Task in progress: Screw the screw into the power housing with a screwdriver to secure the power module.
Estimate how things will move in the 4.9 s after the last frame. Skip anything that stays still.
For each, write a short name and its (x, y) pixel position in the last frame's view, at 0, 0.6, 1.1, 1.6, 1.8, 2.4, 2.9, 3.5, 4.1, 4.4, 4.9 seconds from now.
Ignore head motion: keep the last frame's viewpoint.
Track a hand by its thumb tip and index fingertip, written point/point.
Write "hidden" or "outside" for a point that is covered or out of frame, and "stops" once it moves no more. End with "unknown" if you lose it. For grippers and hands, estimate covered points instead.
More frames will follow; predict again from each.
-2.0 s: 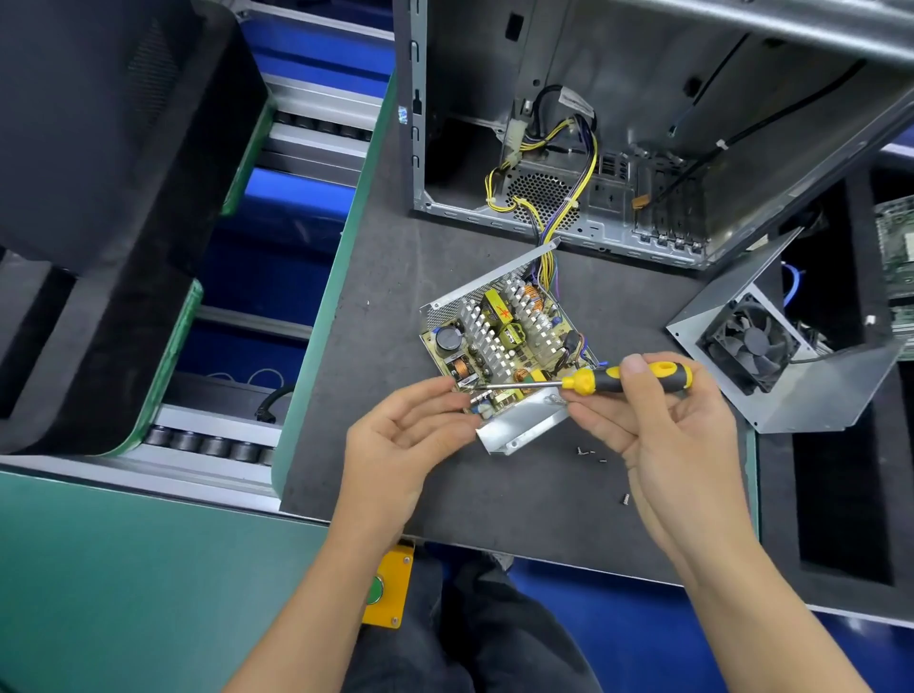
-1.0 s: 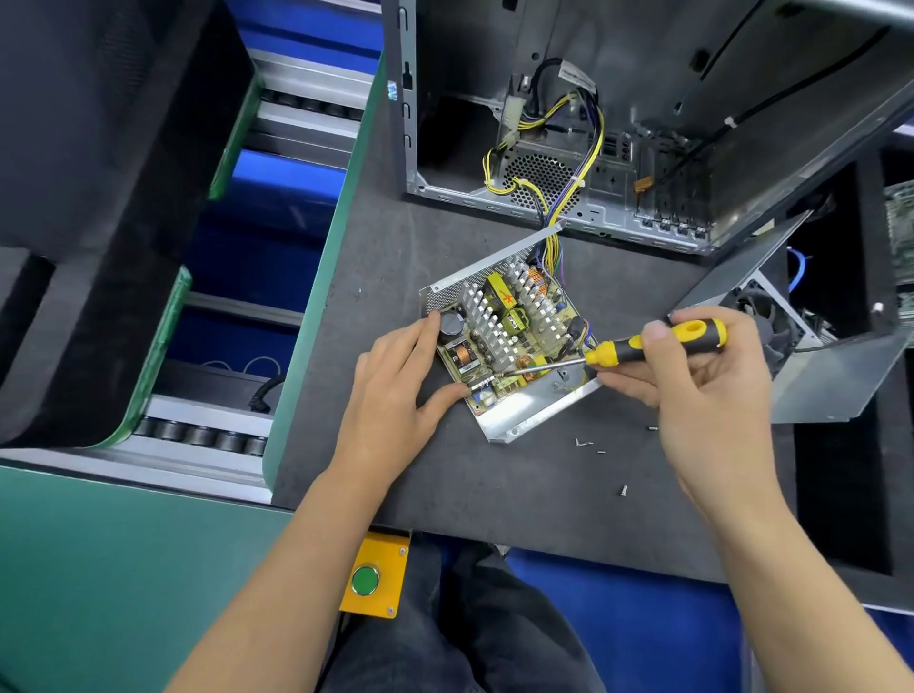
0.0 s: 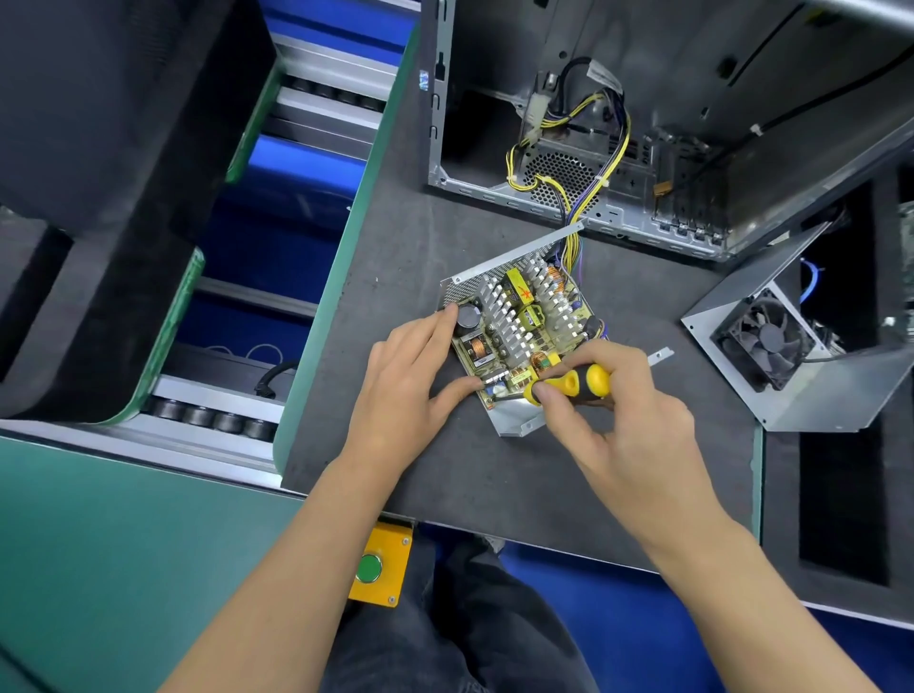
yellow and black screwdriver: (551, 389) (545, 385) (529, 379) (513, 374) (512, 388) (514, 389) (530, 377) (529, 380) (527, 382) (523, 386) (517, 392)
right hand: (541, 390)/(567, 359) (525, 378)/(554, 373) (503, 351)/(539, 346) (518, 359)/(512, 341) (499, 357)/(525, 337) (514, 351)/(531, 343) (528, 384)/(529, 353) (510, 354)/(529, 333) (578, 375)/(546, 354) (519, 379)/(531, 359) (547, 374)/(557, 378)

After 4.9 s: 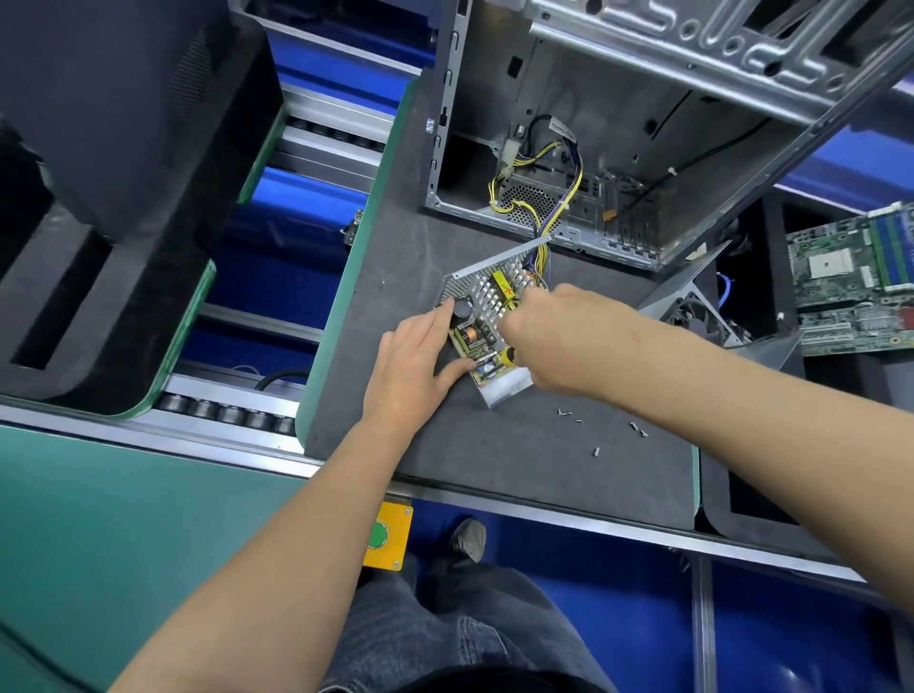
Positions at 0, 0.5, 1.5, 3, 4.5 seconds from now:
yellow and black screwdriver: (508, 354) (563, 317) (653, 395) (529, 298) (533, 312)
small silver screw: (644, 433) (644, 433) hidden (443, 289) (446, 304)
left hand: (468, 363)/(446, 303) (446, 353)/(433, 316) (568, 444)/(568, 447) (439, 293)/(449, 279) (442, 303)/(450, 287)
right hand: (530, 343)/(539, 339) (560, 311)/(574, 327) (662, 426)/(680, 435) (546, 280)/(536, 306) (559, 275)/(557, 329)

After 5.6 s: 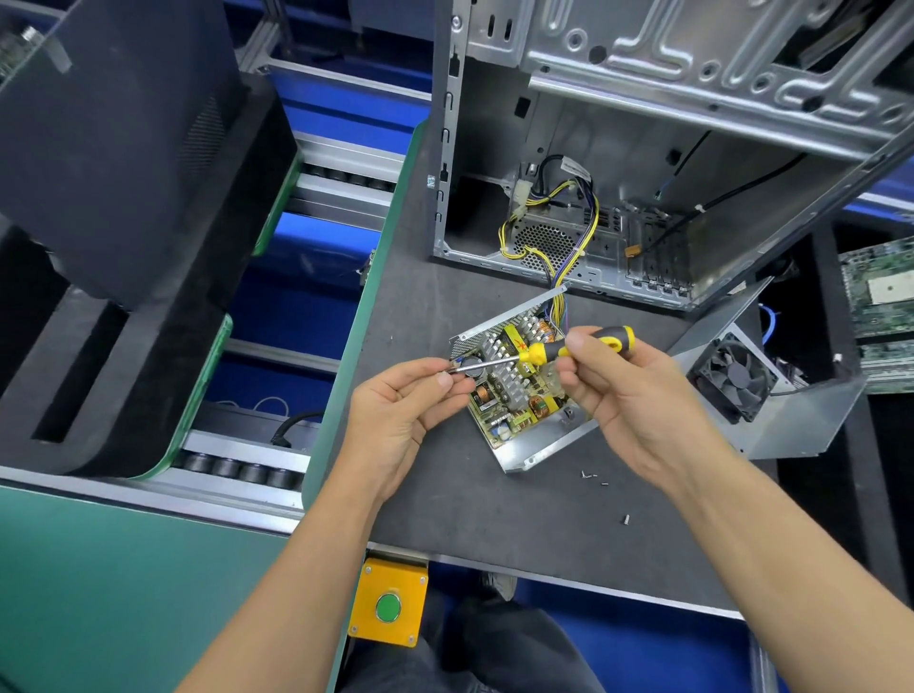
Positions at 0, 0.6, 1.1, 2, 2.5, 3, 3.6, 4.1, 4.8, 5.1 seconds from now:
yellow and black screwdriver: (541, 353) (526, 349) (495, 329) (470, 335) (465, 334) (447, 347) stops
left hand: (446, 379)/(450, 364) (451, 389)/(447, 364) (468, 398)/(436, 345) (476, 407)/(439, 352) (450, 383)/(442, 356) (440, 371)/(442, 362) (440, 370)/(441, 363) (435, 373)/(442, 361) (436, 372)/(443, 360) (434, 372)/(439, 366)
right hand: (570, 344)/(567, 343) (545, 322)/(549, 336) (489, 316)/(504, 315) (462, 329)/(477, 322) (454, 333)/(466, 320) (455, 328)/(445, 318) (453, 341)/(461, 322) (454, 341)/(450, 316) (449, 338)/(446, 316) (434, 336)/(451, 332)

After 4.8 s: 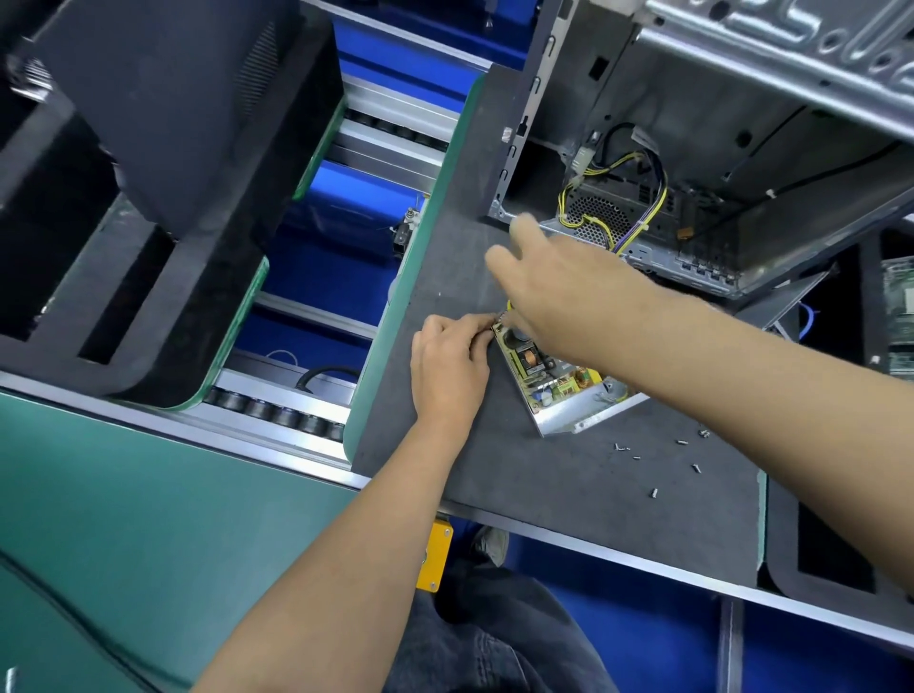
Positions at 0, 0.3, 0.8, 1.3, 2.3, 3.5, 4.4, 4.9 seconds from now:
right hand: (514, 297)/(515, 274) (500, 293)/(517, 291) (527, 293)/(521, 267) (529, 289)/(518, 274) (525, 292)/(530, 297) (520, 287)/(517, 284) (515, 284)/(547, 271) (543, 296)/(533, 279)

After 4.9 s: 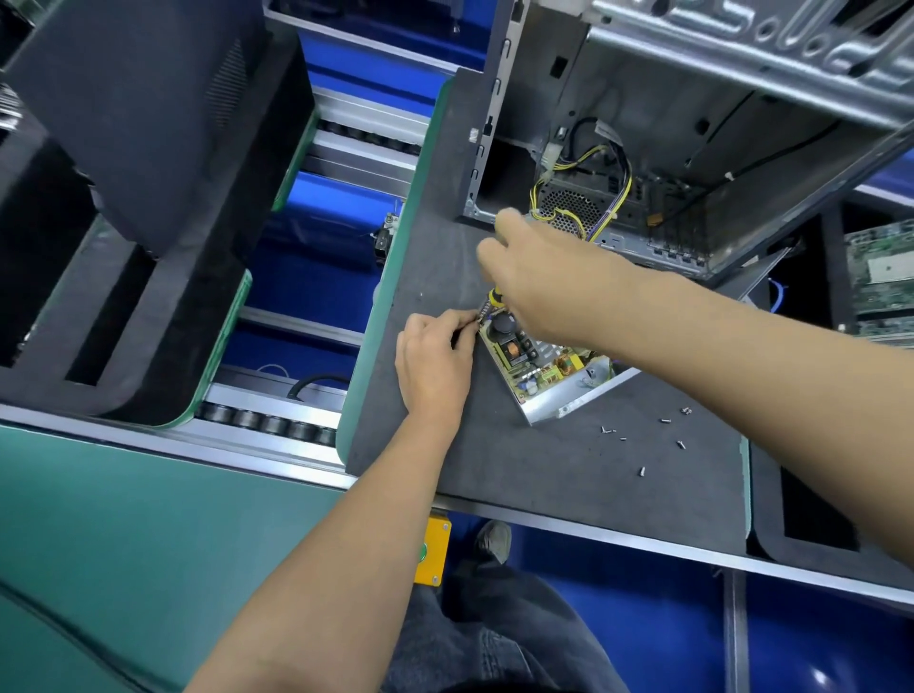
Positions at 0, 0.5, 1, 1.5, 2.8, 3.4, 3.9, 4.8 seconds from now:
left hand: (472, 324)/(473, 317) (471, 326)/(473, 317) (472, 327)/(473, 316) (471, 326)/(474, 317) (451, 340)/(462, 350) (447, 348)/(471, 310) (447, 348)/(471, 319) (462, 333)/(473, 312)
right hand: (519, 286)/(507, 271) (515, 280)/(511, 278) (499, 271)/(529, 263) (478, 271)/(494, 259) (496, 293)/(478, 277) (499, 293)/(486, 280) (505, 293)/(486, 286) (506, 300)/(492, 282)

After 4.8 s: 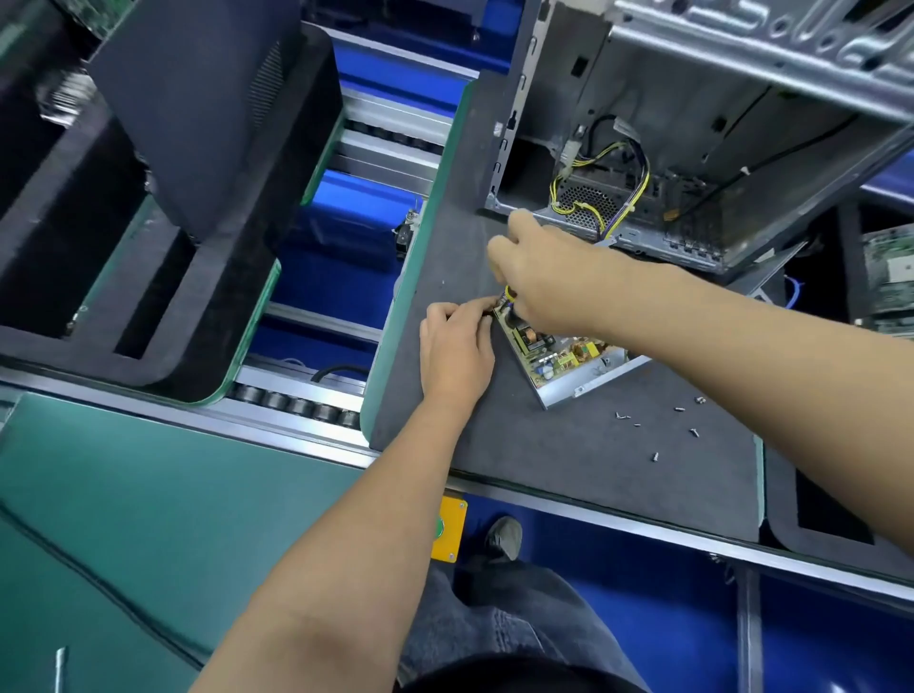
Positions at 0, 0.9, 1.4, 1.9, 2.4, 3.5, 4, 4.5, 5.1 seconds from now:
yellow and black screwdriver: (510, 293) (510, 289) (514, 292) (517, 295) hidden (788, 327) (768, 397) (703, 383) (815, 316)
small silver screw: (700, 400) (700, 400) (700, 400) (700, 400) (700, 400) (700, 400) (700, 400) (702, 401) (745, 351)
left hand: (481, 319)/(493, 299) (471, 324)/(490, 303) (464, 333)/(490, 298) (464, 333)/(490, 297) (465, 333)/(486, 306) (475, 334)/(491, 316) (480, 324)/(487, 311) (557, 337)/(555, 331) (715, 350)/(742, 336)
right hand: (526, 284)/(513, 266) (530, 270)/(524, 273) (520, 279)/(530, 264) (509, 260)/(534, 258) (497, 272)/(522, 271) (837, 315)/(815, 337) (750, 412)/(762, 455) (706, 405)/(720, 413) (743, 356)/(788, 389)

